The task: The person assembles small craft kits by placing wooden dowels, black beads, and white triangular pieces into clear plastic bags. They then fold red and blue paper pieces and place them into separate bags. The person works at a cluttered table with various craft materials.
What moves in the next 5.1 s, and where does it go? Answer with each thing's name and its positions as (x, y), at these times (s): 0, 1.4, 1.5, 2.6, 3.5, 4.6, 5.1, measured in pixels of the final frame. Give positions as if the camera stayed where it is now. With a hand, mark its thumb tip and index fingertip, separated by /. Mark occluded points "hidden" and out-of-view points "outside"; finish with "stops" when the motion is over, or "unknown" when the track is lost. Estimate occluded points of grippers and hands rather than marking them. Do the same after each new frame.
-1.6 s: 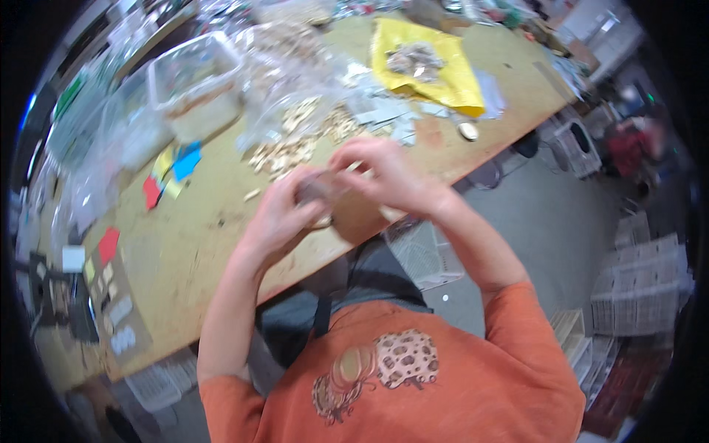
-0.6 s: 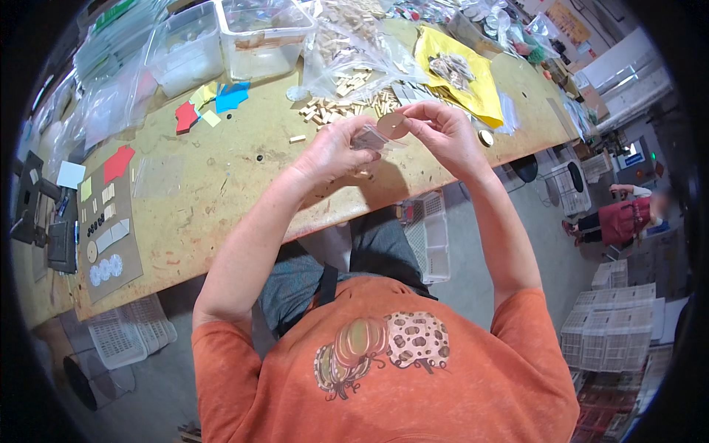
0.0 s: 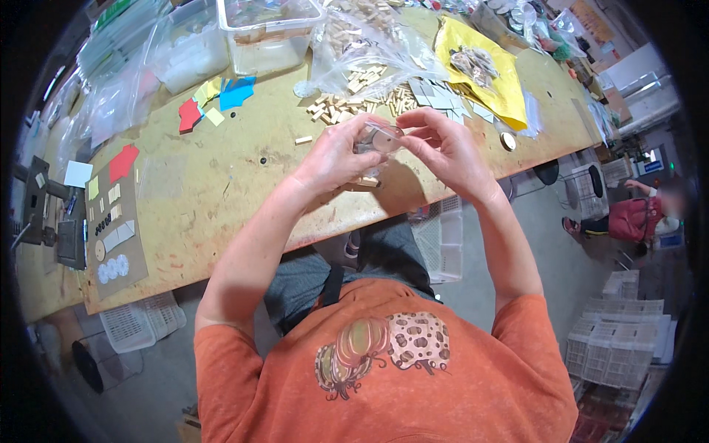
small clear zip bag of craft parts: (374, 146) (373, 160) (373, 162) (383, 155) (378, 142) (347, 127) (347, 127)
round wooden disc with hole: (385, 140) (370, 167) (370, 169) (390, 162) hidden (348, 135) (348, 135)
left hand: (379, 158)/(388, 127) (376, 156)/(370, 148) (377, 158)/(372, 150) (380, 180)/(381, 112) (373, 182)/(371, 126) (199, 129)/(191, 109) (179, 132)/(182, 118)
right hand: (403, 138)/(402, 129) (405, 151)/(402, 132) (401, 154)/(397, 138) (397, 148)/(394, 142) (399, 140)/(401, 133) (231, 172)/(232, 169) (243, 182)/(241, 180)

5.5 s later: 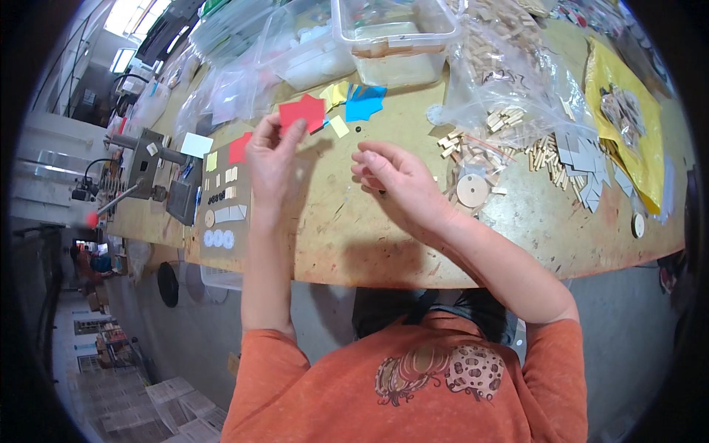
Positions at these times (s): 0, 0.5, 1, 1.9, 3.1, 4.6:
bunch of red paper rectangles: (301, 114) (376, 170) (366, 185) (369, 196) (373, 201) (394, 194)
left hand: (299, 123)/(299, 116) (351, 177)/(345, 165) outside (357, 194)/(346, 182) (366, 210)/(366, 216) (352, 217)/(353, 221)
right hand: (362, 157)/(352, 149) (381, 148)/(350, 150) (371, 164)/(346, 172) (373, 170)/(349, 176) (379, 184)/(354, 188) (376, 191)/(369, 201)

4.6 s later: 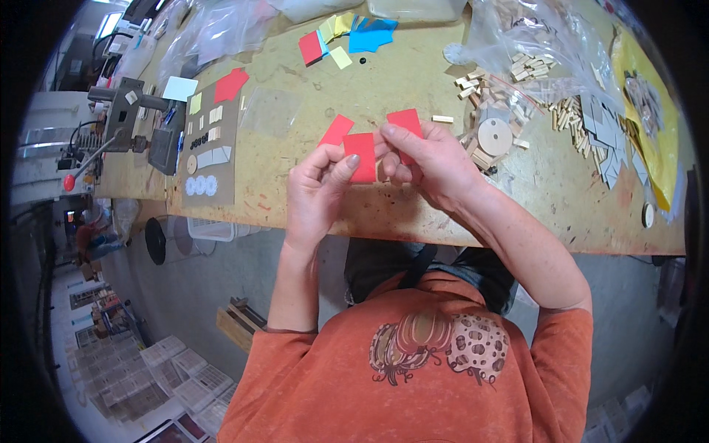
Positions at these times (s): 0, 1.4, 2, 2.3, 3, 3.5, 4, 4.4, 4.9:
bunch of red paper rectangles: (405, 132) (344, 145) (344, 145) (344, 145) (344, 145) (374, 122) (354, 138) stops
single red paper rectangle: hidden (395, 138) (409, 98) (414, 90) (397, 86) (381, 59) stops
left hand: (353, 156)/(353, 161) (388, 166)/(384, 160) (326, 137)/(326, 132) (353, 139)/(352, 130) (395, 96)/(382, 86) (371, 126)/(378, 129) (341, 121)/(351, 125) (341, 140)/(338, 134) (357, 142)/(359, 134)
right hand: (384, 126)/(374, 138) (399, 111)/(362, 132) (404, 111)/(372, 122) (383, 139)/(364, 149) (382, 142)/(364, 149) (386, 116)/(383, 129) (394, 113)/(395, 127) (382, 124)/(386, 137) (371, 139)/(373, 148)

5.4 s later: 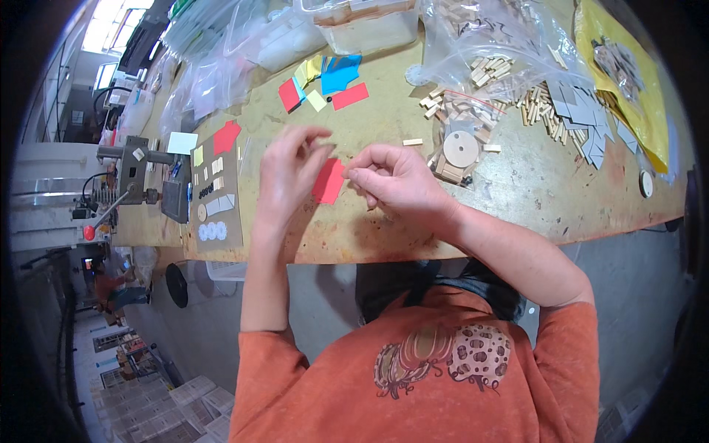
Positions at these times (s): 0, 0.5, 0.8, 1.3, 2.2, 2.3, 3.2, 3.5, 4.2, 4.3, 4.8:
single red paper rectangle: (350, 96) (354, 95) (355, 99) (337, 143) (342, 170) (342, 170) (339, 186) (340, 186) (341, 178) (340, 177) (343, 186)
left hand: (332, 146)/(325, 133) (355, 102)/(345, 92) (358, 105)/(344, 96) (342, 135)/(338, 141) (324, 161)/(334, 151) (325, 162)/(333, 153) (332, 176)/(333, 169) (331, 179)/(332, 171) (341, 178)/(341, 156) (340, 177)/(341, 156) (322, 171)/(338, 165)
right hand: (349, 173)/(347, 178) (346, 185)/(343, 184) (352, 182)/(350, 184) (362, 144)/(365, 143) (356, 169)/(355, 179) (355, 169)/(352, 178) (349, 183)/(340, 191) (345, 188)/(338, 194) (342, 191)/(344, 187) (342, 191)/(343, 187) (348, 203)/(349, 182)

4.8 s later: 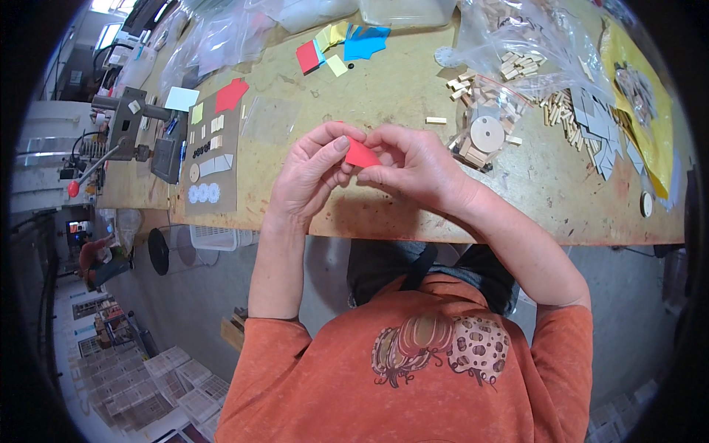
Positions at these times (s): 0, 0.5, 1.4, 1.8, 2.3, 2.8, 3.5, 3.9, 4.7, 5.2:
bunch of red paper rectangles: (347, 137) (347, 137) (347, 137) (342, 147) (340, 144) (343, 142) (341, 148) (353, 152) (353, 156) (350, 166)
single red paper rectangle: (361, 154) (359, 155) (374, 133) (405, 109) (395, 95) stops
left hand: (339, 135)/(356, 132) (336, 138)/(354, 131) (334, 145)/(338, 121) (319, 152)/(316, 133) (345, 158)/(317, 138) (348, 153)/(329, 133) (349, 154)/(333, 132) (367, 161)/(340, 114) (335, 147)/(339, 143) (329, 130)/(338, 137)
right hand: (361, 173)/(363, 152) (359, 177)/(360, 156) (369, 141)/(356, 149) (394, 114)/(384, 109) (396, 125)/(406, 73) (389, 134)/(379, 112) (377, 141)/(372, 134) (364, 154)/(353, 155) (373, 152)/(355, 152) (368, 158)/(357, 165)

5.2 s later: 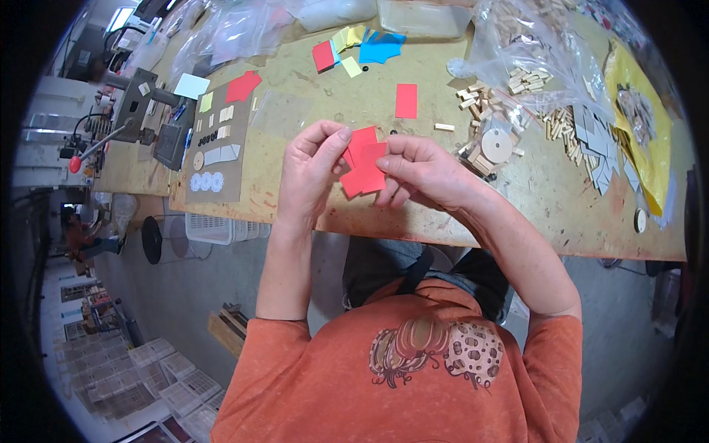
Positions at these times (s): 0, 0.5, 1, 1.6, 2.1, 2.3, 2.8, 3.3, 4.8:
bunch of red paper rectangles: (363, 162) (368, 159) (385, 143) (384, 128) (386, 169) (385, 168) (399, 164) (404, 148) (410, 142)
left hand: (342, 128)/(350, 135) (341, 132)/(353, 105) (371, 145)/(361, 120) (369, 142)/(351, 129) (386, 187)/(397, 114) (389, 193)/(397, 120) (409, 179)/(404, 114) (367, 59)/(368, 41) (360, 40)/(360, 36)
right hand: (377, 158)/(365, 164) (376, 153)/(363, 156) (387, 134)/(369, 130) (393, 125)/(376, 123) (381, 152)/(367, 153) (382, 152)/(368, 151) (389, 141)/(369, 134) (401, 124)/(372, 124) (408, 117)/(384, 117)

